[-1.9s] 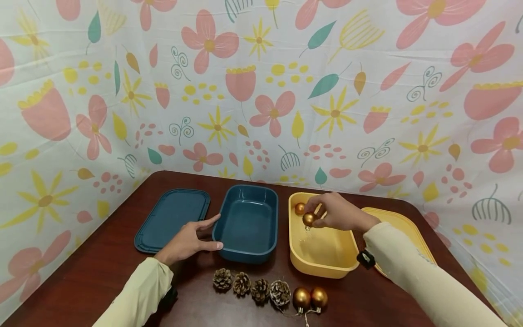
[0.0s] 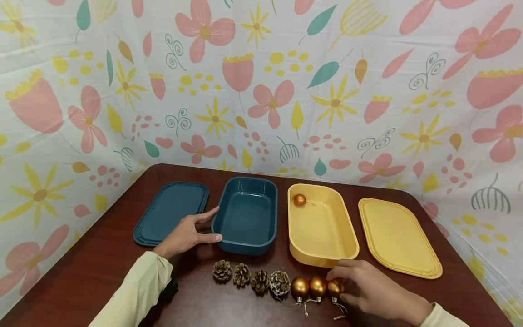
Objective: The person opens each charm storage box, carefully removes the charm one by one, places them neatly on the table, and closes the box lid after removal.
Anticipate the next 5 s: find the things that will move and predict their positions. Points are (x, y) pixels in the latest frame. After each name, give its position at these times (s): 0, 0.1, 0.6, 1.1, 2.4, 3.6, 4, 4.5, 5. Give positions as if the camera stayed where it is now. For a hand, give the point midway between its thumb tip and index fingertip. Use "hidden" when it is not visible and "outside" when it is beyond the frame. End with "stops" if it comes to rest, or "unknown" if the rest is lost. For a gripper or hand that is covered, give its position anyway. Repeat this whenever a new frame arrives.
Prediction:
right hand: (341, 291) (340, 289) (341, 288) (340, 286) (328, 232) (309, 189) (309, 197) (304, 202) (305, 204)

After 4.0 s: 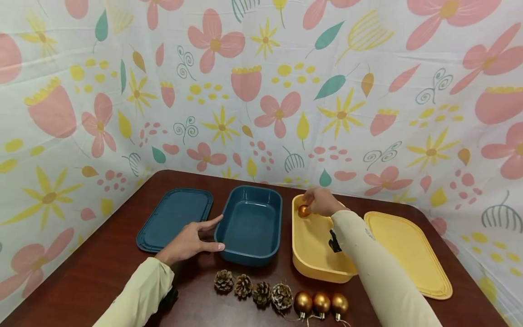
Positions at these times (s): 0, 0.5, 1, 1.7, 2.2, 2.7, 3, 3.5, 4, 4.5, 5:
gold ball ornament: (303, 211) (302, 212) (301, 211) (305, 207) (314, 216) (325, 235) (332, 247) (344, 263) (357, 282) (359, 292) (358, 300)
right hand: (313, 207) (309, 212) (309, 214) (310, 212) (317, 220) (328, 240) (335, 250) (346, 265) (362, 283) (366, 294) (365, 301)

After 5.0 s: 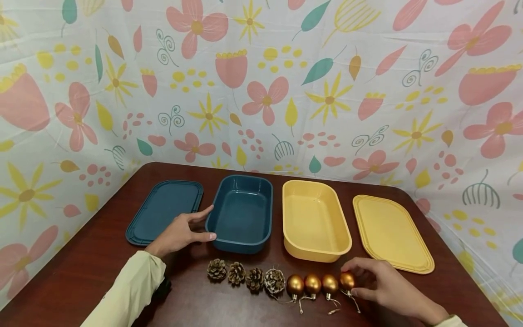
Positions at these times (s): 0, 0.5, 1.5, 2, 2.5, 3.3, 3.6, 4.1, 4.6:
left hand: (222, 220) (222, 219) (222, 219) (219, 217) (184, 220) (155, 211) (147, 212) (140, 216) (144, 216)
right hand: (354, 282) (352, 286) (349, 285) (351, 275) (319, 248) (218, 219) (195, 216) (171, 218) (182, 214)

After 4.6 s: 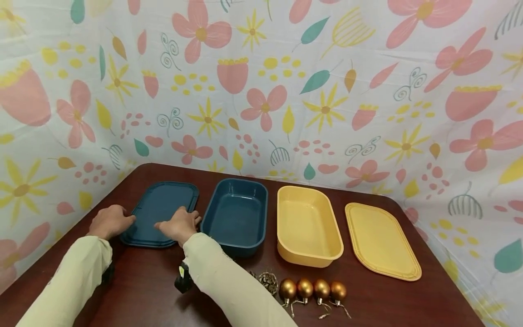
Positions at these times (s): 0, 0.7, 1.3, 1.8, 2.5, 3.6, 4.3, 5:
blue box lid: (161, 213) (159, 213) (156, 206) (155, 195) (196, 174) (234, 183) (240, 207) (236, 215)
left hand: (138, 216) (138, 215) (143, 209) (140, 199) (166, 169) (200, 171) (223, 188) (227, 205)
right hand: (178, 215) (177, 214) (179, 210) (181, 202) (226, 173) (269, 178) (266, 195) (266, 212)

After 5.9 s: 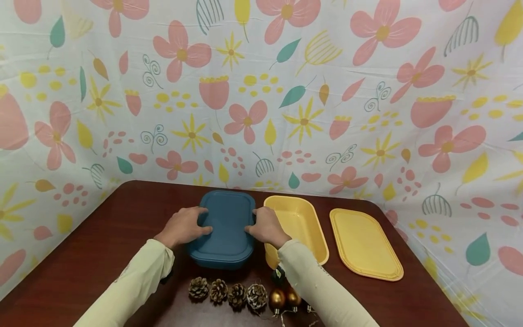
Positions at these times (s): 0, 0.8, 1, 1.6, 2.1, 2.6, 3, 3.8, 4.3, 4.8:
yellow box lid: (365, 243) (365, 243) (365, 243) (365, 243) (365, 243) (365, 243) (374, 244) (379, 234) (396, 217) (382, 203)
left hand: (218, 219) (216, 217) (216, 217) (279, 198) (376, 236) unknown
right hand: (255, 221) (256, 223) (255, 218) (301, 203) (379, 220) (402, 252) (399, 252) (417, 233) (441, 214) (435, 195)

